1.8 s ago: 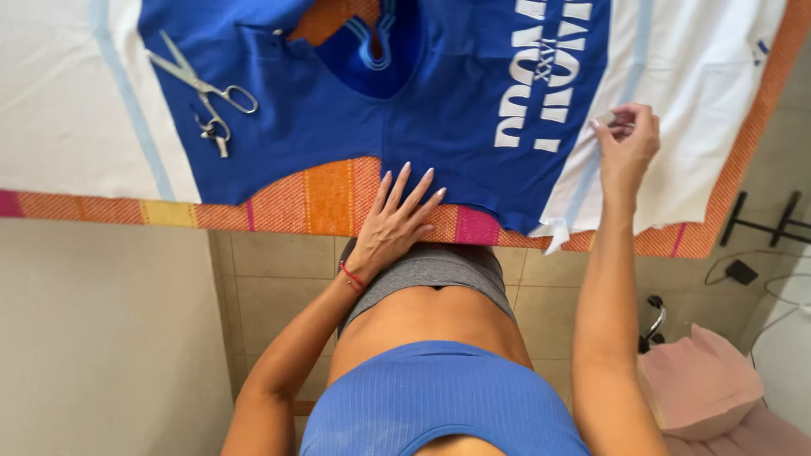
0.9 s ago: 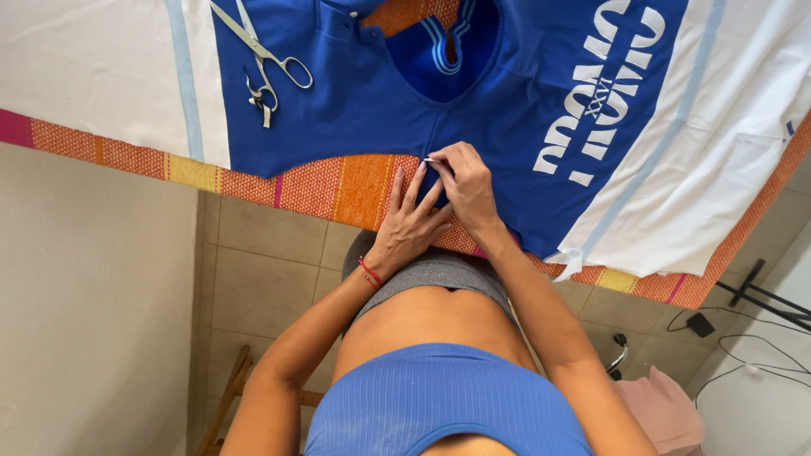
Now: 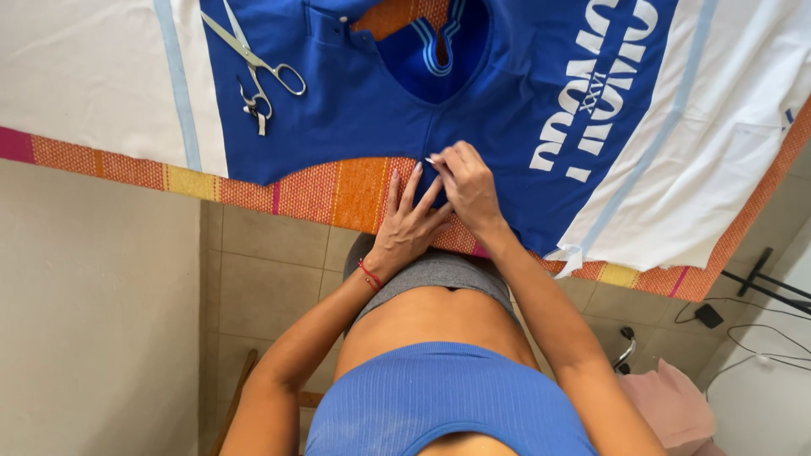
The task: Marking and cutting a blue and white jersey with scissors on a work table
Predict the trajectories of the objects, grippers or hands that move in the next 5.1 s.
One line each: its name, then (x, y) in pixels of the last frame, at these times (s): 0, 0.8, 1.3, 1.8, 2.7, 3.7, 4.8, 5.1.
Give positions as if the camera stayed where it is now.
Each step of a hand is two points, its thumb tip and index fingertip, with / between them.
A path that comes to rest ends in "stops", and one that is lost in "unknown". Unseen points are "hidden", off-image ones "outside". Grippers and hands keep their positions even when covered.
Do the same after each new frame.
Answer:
white tailor's chalk: (433, 160) (462, 165) (448, 166) (454, 168) (472, 175) (502, 191) (557, 244) (562, 245)
left hand: (455, 223)/(457, 199) (454, 221)/(467, 196) (456, 221)/(462, 198) (456, 219)/(465, 197) (463, 221)/(476, 198) (480, 228)/(498, 205) (513, 248)/(537, 232) (522, 250)/(548, 236)
right hand: (433, 160)/(437, 162) (460, 167)/(455, 159) (452, 167)/(454, 170) (457, 170)/(460, 174) (474, 178)/(476, 180) (503, 194)/(506, 199) (551, 247)/(562, 244) (559, 250)/(566, 243)

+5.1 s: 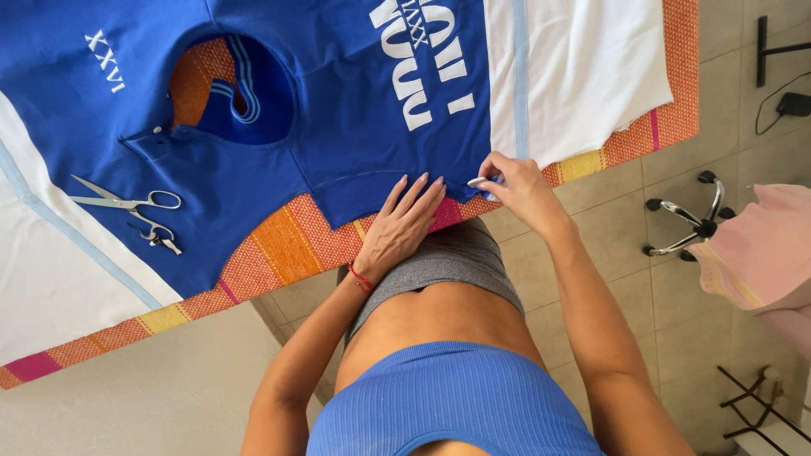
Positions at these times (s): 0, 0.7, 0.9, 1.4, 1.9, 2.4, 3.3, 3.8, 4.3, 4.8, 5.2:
white tailor's chalk: (476, 182) (474, 185) (476, 183) (427, 173) (415, 170) (435, 175) (458, 182) (480, 173) (470, 181) (469, 180) (542, 169)
left hand: (435, 215)/(447, 187) (437, 214)/(454, 188) (437, 213)/(454, 187) (432, 215)/(448, 194) (432, 212)/(445, 199) (432, 215)/(450, 195) (433, 215)/(454, 189) (432, 214)/(459, 189) (436, 217)/(464, 193) stops
right hand: (478, 189)/(479, 178) (476, 192)/(479, 184) (477, 191)/(479, 182) (428, 178)/(429, 170) (415, 174)/(422, 174) (436, 180)/(444, 180) (462, 186)/(469, 185) (484, 177)/(484, 172) (478, 180)/(479, 184) (479, 179)/(478, 183) (540, 175)/(545, 172)

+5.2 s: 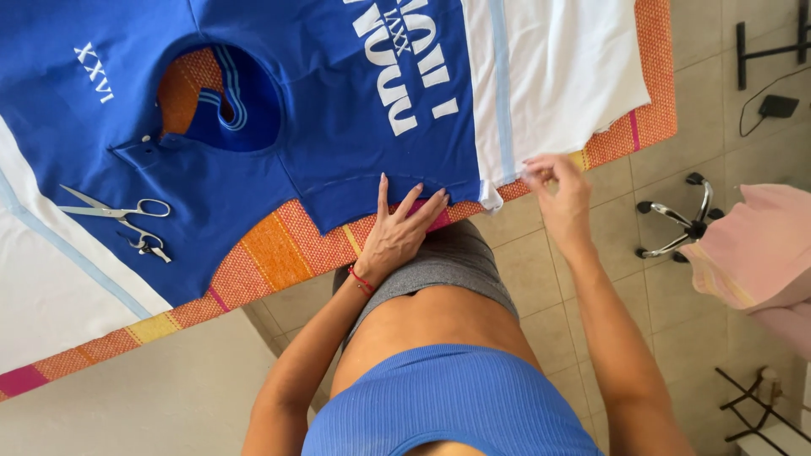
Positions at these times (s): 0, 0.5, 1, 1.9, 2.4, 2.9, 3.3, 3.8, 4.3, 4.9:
white tailor's chalk: (525, 172) (453, 308) (512, 318) (67, 179) (67, 179) (67, 179) (67, 179) hidden hidden hidden
metal scissors: (119, 214) (119, 214) (119, 214) (119, 214) (100, 210) (217, 264) (507, 240) (673, 114) (793, 82) outside
blue and white jersey: (324, 124) (324, 124) (324, 124) (324, 124) (324, 124) (324, 124) (324, 124) (347, 81) (377, 63) (375, 65)
blue and white fabric strip: (482, 198) (432, 269) (450, 312) (89, 276) (55, 274) (54, 278) (54, 278) hidden hidden hidden
left hand: (419, 219)/(449, 196) (427, 245)/(412, 213) (418, 354)/(462, 275) outside outside (88, 299)/(23, 283) (329, 275)/(299, 258) (422, 210)/(418, 200) (462, 176)/(447, 165) (620, 123)/(596, 116)
right hand: (522, 177)/(526, 174) (453, 307)/(454, 303) (488, 333)/(497, 325) (48, 203)/(27, 186) (104, 203)/(105, 212) (222, 276)/(224, 265) (498, 258)/(500, 231) (647, 122)/(673, 107) (794, 64)/(809, 59) outside

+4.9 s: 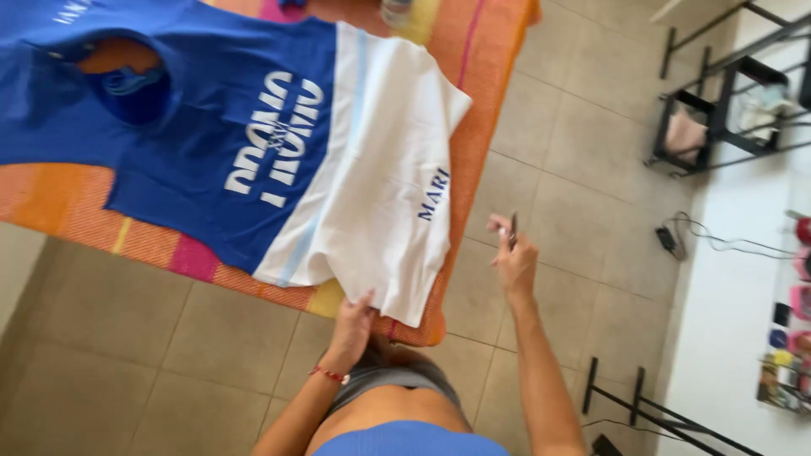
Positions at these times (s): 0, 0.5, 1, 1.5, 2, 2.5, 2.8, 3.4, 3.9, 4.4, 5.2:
metal scissors: (512, 233) (483, 81) (522, 47) (517, 74) (466, 262) (468, 301) stops
blue and white jersey: (260, 146) (281, 152) (308, 147) (309, 145) (330, 154) (359, 160) (360, 163) (360, 160) (354, 159) (349, 157) (361, 161)
left hand: (372, 292)/(367, 281) (404, 292)/(398, 285) (424, 306)/(435, 334) (429, 307)/(435, 313) (424, 302)/(409, 299) (423, 304)/(413, 296) (345, 281)/(333, 279) (337, 268)/(316, 254) (295, 284)/(266, 277) (242, 251)/(206, 261) (355, 289)/(347, 295)
right hand: (504, 229)/(493, 218) (459, 102)/(463, 89) (501, 70)/(514, 67) (499, 95)/(509, 88) (465, 285)/(457, 284) (456, 320)/(446, 314) (458, 324)/(449, 316) stops

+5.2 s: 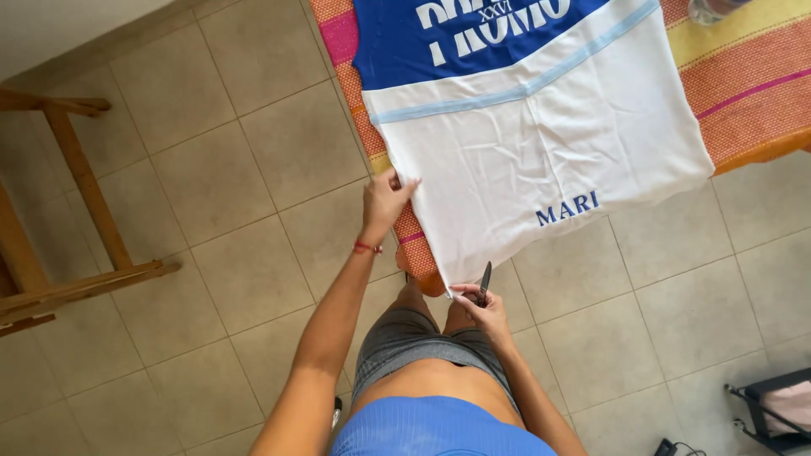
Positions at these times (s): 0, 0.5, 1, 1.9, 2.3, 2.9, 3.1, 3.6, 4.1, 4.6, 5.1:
metal scissors: (483, 289) (480, 288) (492, 323) (490, 326) (492, 334) (453, 314) (406, 258) (349, 160) (341, 94) (321, 88) (326, 81)
blue and white jersey: (526, 108) (522, 104) (529, 110) (523, 86) (523, 86) (523, 86) (523, 86) (523, 86) (511, 72) (454, 86) (451, 84)
left hand: (417, 184)/(407, 183) (446, 267)/(440, 263) (452, 290)/(444, 287) (435, 311)/(443, 312) (398, 344)/(403, 341) (360, 311)/(334, 301) (323, 237)/(300, 223) (349, 61)/(343, 49) (358, 35)/(352, 44) (354, 46)/(349, 50) (353, 42)/(348, 50)
right hand: (455, 300)/(455, 287) (455, 302)/(454, 291) (481, 329)/(471, 324) (486, 347)/(478, 335) (492, 340)/(480, 330) (470, 344)/(448, 304) (403, 284)/(400, 249) (329, 166)/(334, 168) (324, 87)/(324, 97) (298, 75)/(310, 85) (305, 63)/(314, 75)

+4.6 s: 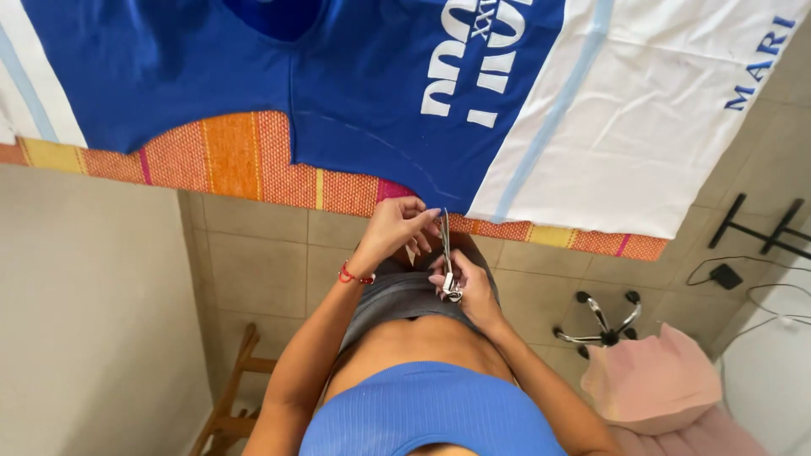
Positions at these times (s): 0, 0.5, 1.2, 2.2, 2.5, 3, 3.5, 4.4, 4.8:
metal scissors: (447, 260) (446, 254) (448, 246) (452, 233) (452, 226) (450, 217) (445, 211) (437, 199) (427, 193)
blue and white jersey: (488, 89) (487, 94) (488, 92) (481, 83) (479, 78) (482, 79) (484, 73) (488, 60) (490, 58)
left hand: (435, 213)/(430, 216) (436, 216)/(437, 222) (434, 220)/(438, 222) (430, 223)/(433, 225) (428, 224)/(432, 223) (425, 226)/(429, 227) (423, 229)/(427, 229) stops
right hand: (429, 278)/(436, 266) (423, 267)/(433, 260) (426, 261)/(436, 256) (434, 254)/(443, 248) (437, 248)/(446, 240) (437, 241)/(444, 233) (434, 235)/(441, 228) (430, 226)/(438, 217) (417, 220)/(426, 212)

